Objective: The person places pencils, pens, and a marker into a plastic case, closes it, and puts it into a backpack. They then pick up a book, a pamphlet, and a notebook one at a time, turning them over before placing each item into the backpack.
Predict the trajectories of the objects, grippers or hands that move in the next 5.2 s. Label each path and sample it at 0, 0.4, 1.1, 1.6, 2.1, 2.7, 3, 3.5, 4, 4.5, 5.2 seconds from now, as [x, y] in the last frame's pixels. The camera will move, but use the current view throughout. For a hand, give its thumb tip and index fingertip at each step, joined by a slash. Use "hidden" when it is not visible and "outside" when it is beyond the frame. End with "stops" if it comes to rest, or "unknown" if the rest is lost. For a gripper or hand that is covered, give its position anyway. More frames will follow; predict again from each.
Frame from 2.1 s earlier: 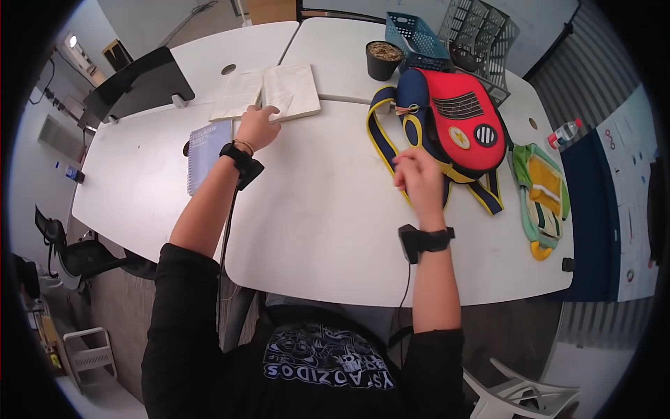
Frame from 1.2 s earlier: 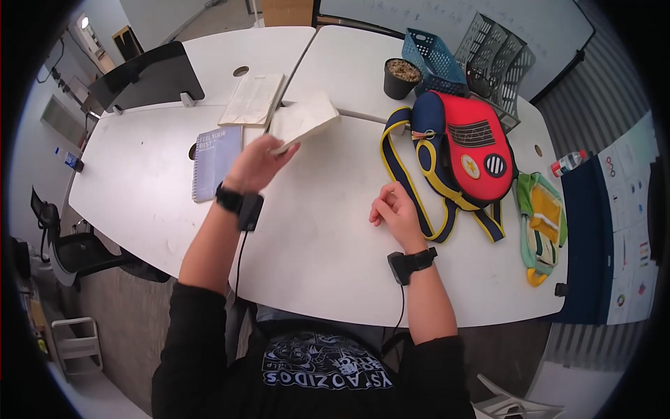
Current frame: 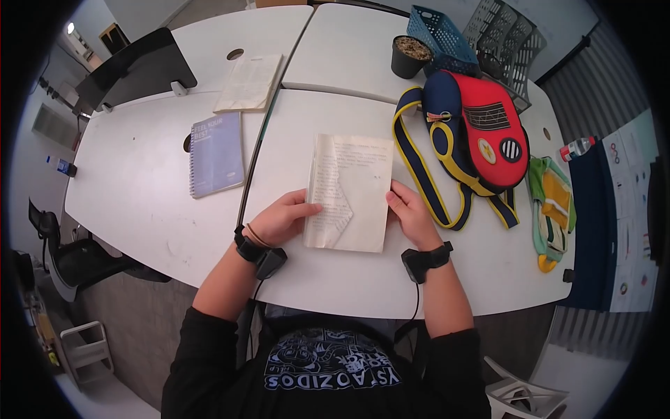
worn book with torn front page: [350, 193] [347, 194] [347, 195] [347, 196] [346, 195] [349, 194] [354, 184] [403, 244] [528, 175] [502, 182] [479, 128]
red and navy backpack: [479, 130] [479, 130] [479, 130] [479, 130] [479, 130] [479, 130] [479, 130] [479, 130] [479, 130] [497, 110] [509, 124]
left hand: [320, 206]/[331, 197] [320, 209]/[331, 192] [319, 209]/[330, 190] [320, 210]/[330, 190] [320, 210]/[330, 190] [322, 210]/[330, 190] [322, 219]/[328, 185] [348, 233]/[375, 202] [457, 174]/[467, 172] [498, 111]/[504, 98] [492, 136]/[512, 123]
right hand: [388, 190]/[376, 181] [385, 192]/[373, 185] [384, 193]/[372, 186] [384, 193]/[372, 186] [384, 194]/[372, 186] [386, 192]/[374, 187] [394, 189]/[380, 185] [453, 205]/[439, 197] [541, 214]/[540, 204] [531, 212]/[530, 197] [493, 140]/[499, 137]

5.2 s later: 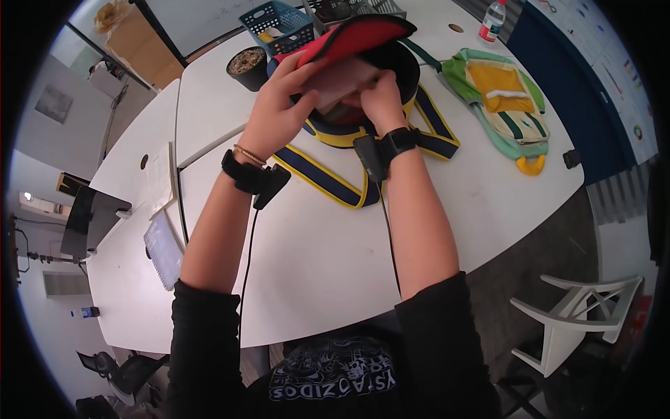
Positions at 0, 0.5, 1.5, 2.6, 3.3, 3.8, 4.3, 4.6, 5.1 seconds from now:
purple spiral notebook: [164, 249] [164, 249] [167, 248] [241, 209] [241, 211] stops
red and navy backpack: [358, 54] [343, 69] [344, 84] stops
left hand: [313, 95]/[327, 59] [324, 124]/[334, 96] [170, 265]/[159, 268] [228, 246]/[228, 221] [232, 249]/[234, 227] [233, 252]/[243, 236] stops
right hand: [361, 82]/[370, 73] [355, 103]/[353, 84] [273, 220]/[272, 219] [277, 221]/[270, 204] [278, 223]/[269, 204] [271, 216]/[272, 207] [269, 219]/[268, 204] stops

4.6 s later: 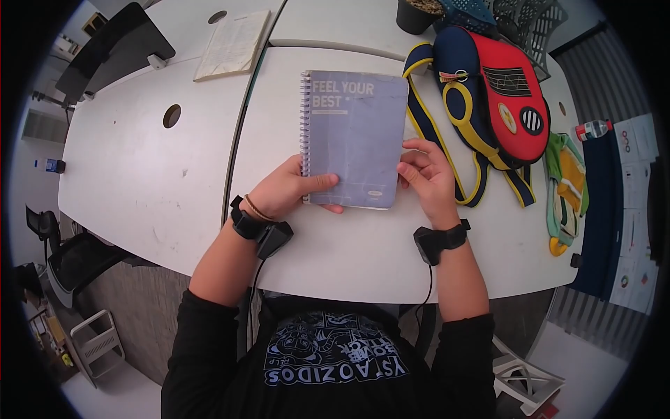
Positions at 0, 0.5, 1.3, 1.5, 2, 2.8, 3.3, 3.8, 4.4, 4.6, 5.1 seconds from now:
purple spiral notebook: [354, 139] [352, 140] [354, 140] [354, 140] [353, 139] [353, 139] [352, 139] [374, 172] [404, 200] [494, 187] [535, 155]
red and navy backpack: [494, 95] [494, 95] [494, 95] [494, 95] [494, 95] [494, 95] [494, 95] [494, 95] [494, 95] [494, 95] [507, 79]
left hand: [338, 178]/[346, 160] [338, 177]/[345, 160] [338, 178]/[345, 160] [338, 178]/[345, 160] [338, 180]/[346, 163] [336, 180]/[344, 161] [337, 179]/[345, 161] [333, 200]/[343, 185] [320, 164]/[347, 169] [396, 179]/[407, 181] [496, 124]/[524, 120]
right hand: [398, 167]/[401, 145] [398, 165]/[398, 148] [397, 167]/[399, 149] [397, 169]/[400, 149] [396, 173]/[401, 147] [396, 172]/[401, 147] [396, 172]/[401, 147] [438, 151]/[418, 145] [469, 195]/[444, 175] [538, 183]/[521, 152] [551, 199]/[551, 193]

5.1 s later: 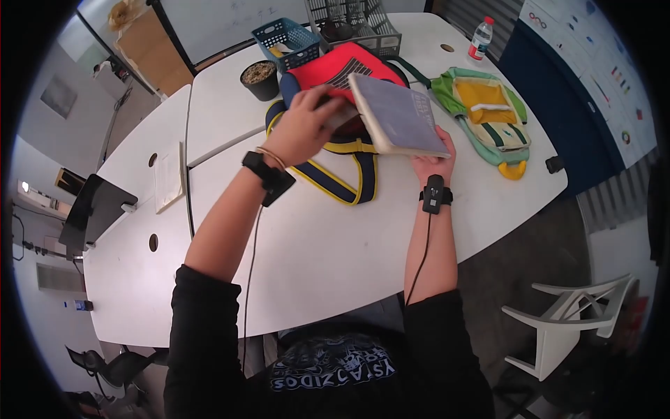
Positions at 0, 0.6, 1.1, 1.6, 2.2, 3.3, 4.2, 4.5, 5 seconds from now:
purple spiral notebook: [398, 116] [374, 98] [359, 103] hidden hidden hidden hidden hidden hidden
worn book with titled text page: [170, 176] [170, 176] [170, 176] [170, 176] [172, 175] [188, 187] [257, 203] stops
red and navy backpack: [340, 79] [350, 76] [348, 80] [349, 96] stops
left hand: [325, 129]/[344, 105] [298, 90]/[313, 70] [303, 111]/[319, 89] [252, 154]/[255, 138] [166, 202]/[157, 197] [175, 232]/[177, 216] [233, 243]/[235, 222] stops
right hand: [447, 137]/[439, 133] [402, 109]/[395, 106] [342, 113]/[339, 112] [334, 124]/[340, 111] [277, 205]/[278, 199] [275, 212]/[275, 209] [269, 206]/[265, 196] [270, 209]/[266, 195] [275, 221]/[266, 179]

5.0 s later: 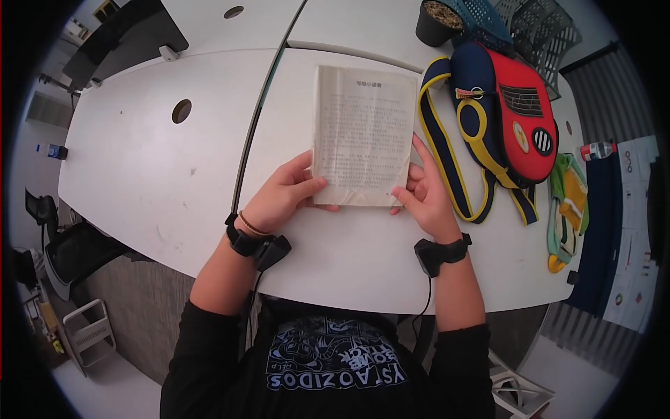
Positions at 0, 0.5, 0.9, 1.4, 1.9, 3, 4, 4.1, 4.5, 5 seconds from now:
worn book with titled text page: [363, 136] [364, 134] [363, 134] [363, 134] [362, 136] [360, 136] [359, 135] [359, 136] [359, 136] [376, 227]
left hand: [326, 179]/[334, 153] [325, 177]/[334, 153] [324, 178]/[332, 149] [325, 177]/[333, 149] [325, 182]/[328, 140] [325, 183]/[327, 141] unknown

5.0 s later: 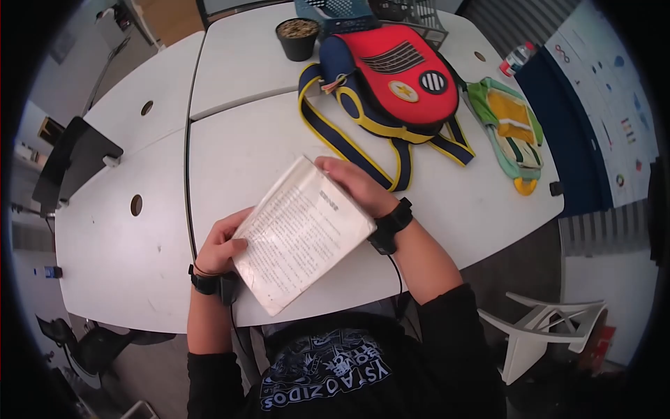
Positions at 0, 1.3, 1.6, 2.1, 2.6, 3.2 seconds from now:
worn book with titled text page: [300, 235] [430, 116] [424, 96] [394, 80] hidden hidden
red and navy backpack: [392, 80] [395, 53] [396, 53] [394, 57] [384, 72] [384, 72]
left hand: [242, 244]/[262, 211] [376, 54]/[384, 27] [388, 61]/[397, 31] [392, 82]/[396, 53] [371, 147]/[386, 135] [201, 204]/[211, 202]
right hand: [326, 157]/[306, 174] [472, 125]/[460, 113] [470, 119]/[465, 111] [408, 79]/[414, 75] [398, 90]/[411, 79] [538, 165]/[539, 164]

